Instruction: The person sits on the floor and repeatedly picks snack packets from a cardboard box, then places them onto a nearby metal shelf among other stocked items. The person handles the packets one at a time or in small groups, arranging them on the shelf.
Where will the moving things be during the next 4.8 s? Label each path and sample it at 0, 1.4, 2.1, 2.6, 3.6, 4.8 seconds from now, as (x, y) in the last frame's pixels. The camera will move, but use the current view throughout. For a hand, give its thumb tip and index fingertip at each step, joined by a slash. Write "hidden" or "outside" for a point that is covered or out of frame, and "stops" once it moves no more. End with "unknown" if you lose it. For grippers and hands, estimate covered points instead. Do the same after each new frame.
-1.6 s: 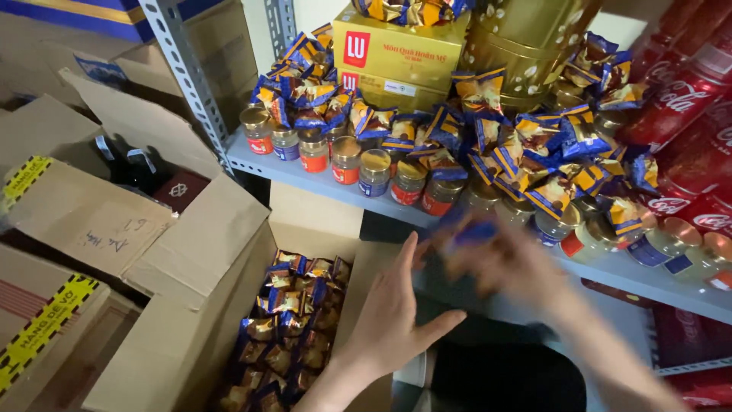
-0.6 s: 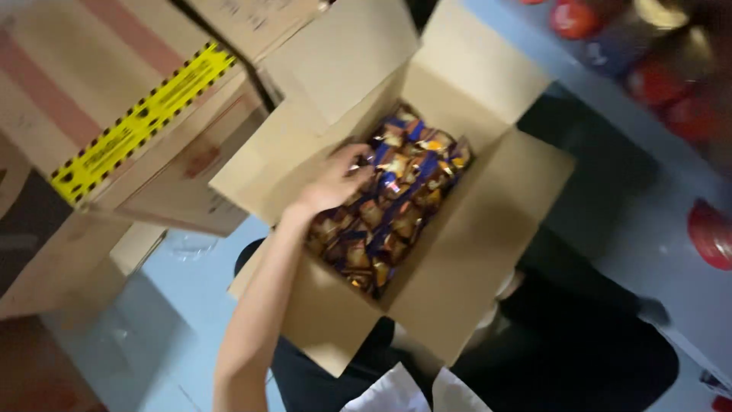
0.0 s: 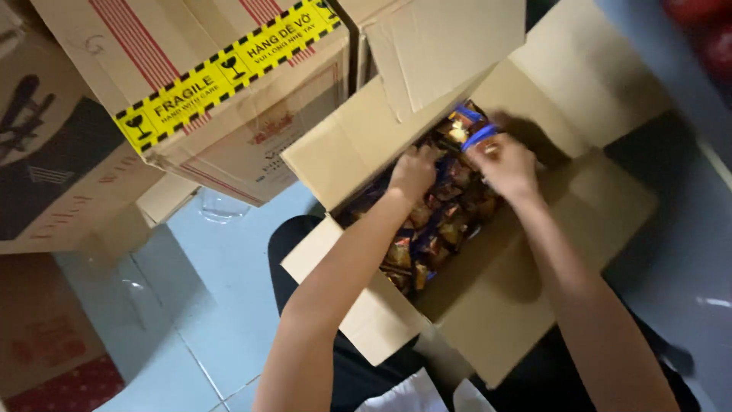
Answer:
handful of blue and orange snack packets: (483, 142) outside outside hidden hidden hidden
handful of blue and orange snack packets: hidden (480, 207) outside hidden hidden hidden
left hand: (433, 165)/(434, 163) (455, 220)/(482, 192) outside outside (423, 193)/(419, 182) (433, 241)/(441, 213)
right hand: (470, 149)/(481, 148) outside outside unknown

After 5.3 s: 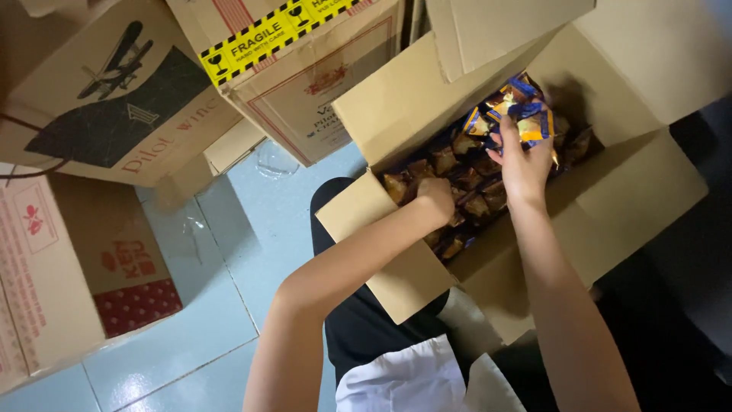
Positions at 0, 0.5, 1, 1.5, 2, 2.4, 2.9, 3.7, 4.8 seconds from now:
handful of blue and orange snack packets: (526, 126) (539, 131) (538, 132) (534, 130) outside hidden hidden hidden hidden
handful of blue and orange snack packets: hidden (453, 173) (473, 170) (497, 167) (527, 162) (701, 213) outside hidden hidden
left hand: (446, 202)/(444, 201) (463, 160)/(455, 159) (459, 186)/(456, 170) (453, 176)/(452, 174) (549, 150)/(528, 149) outside/(721, 212) outside outside outside
right hand: (502, 118)/(525, 113) (524, 108)/(537, 113) (522, 109)/(534, 119) (520, 107)/(532, 115) outside unknown

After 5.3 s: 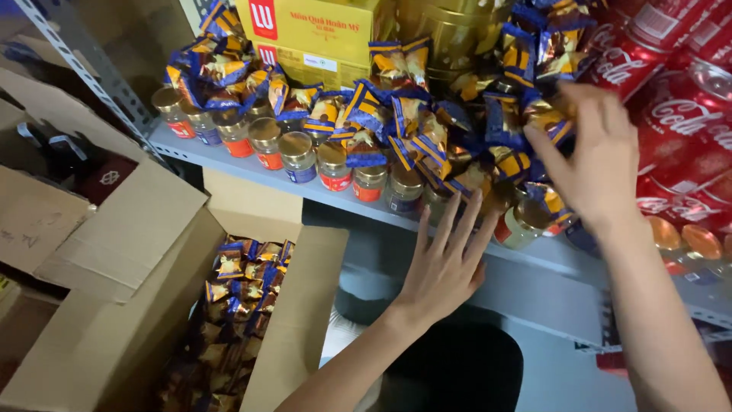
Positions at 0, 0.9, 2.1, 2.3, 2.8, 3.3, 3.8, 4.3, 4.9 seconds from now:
handful of blue and orange snack packets: hidden hidden hidden hidden hidden (200, 304) (246, 291) (207, 305) (234, 294)
left hand: (479, 259)/(494, 216) (467, 259)/(486, 209) (283, 288)/(270, 278) (219, 337)/(204, 323) (230, 334)/(232, 325) (199, 315)/(193, 292) (226, 334)/(222, 322) (202, 294)/(209, 296) (228, 337)/(225, 339)
right hand: (529, 130)/(564, 83) (527, 192)/(544, 150) (328, 262)/(323, 266) (212, 293)/(203, 289) (213, 302)/(218, 298) (206, 281)/(209, 286) (244, 276)/(245, 280) (194, 271)/(186, 292) (221, 269)/(230, 279)

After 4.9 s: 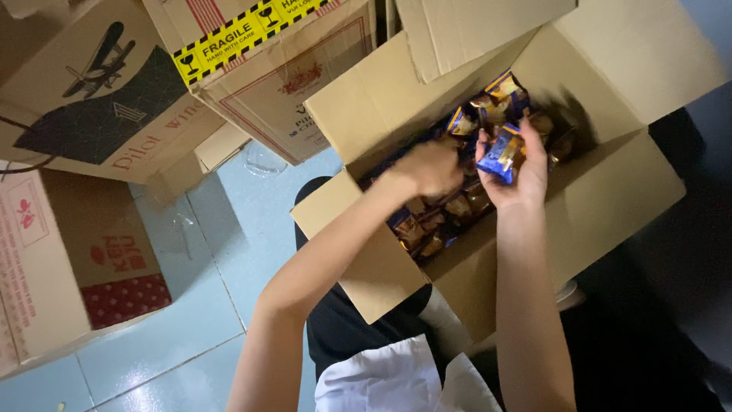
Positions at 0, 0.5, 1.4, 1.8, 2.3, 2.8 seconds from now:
blue and orange snack packet: hidden hidden (463, 198) (462, 181) (461, 160) (460, 137)
left hand: (468, 187)/(453, 183) (453, 227)/(454, 215) (448, 206)/(440, 203) (428, 194)/(428, 193) (421, 225)/(425, 219) (475, 161)/(465, 149)
right hand: (521, 117)/(506, 132) (524, 118)/(506, 130) (529, 119)/(510, 128) (526, 118)/(510, 127) (524, 117)/(506, 125) (542, 124)/(511, 126)

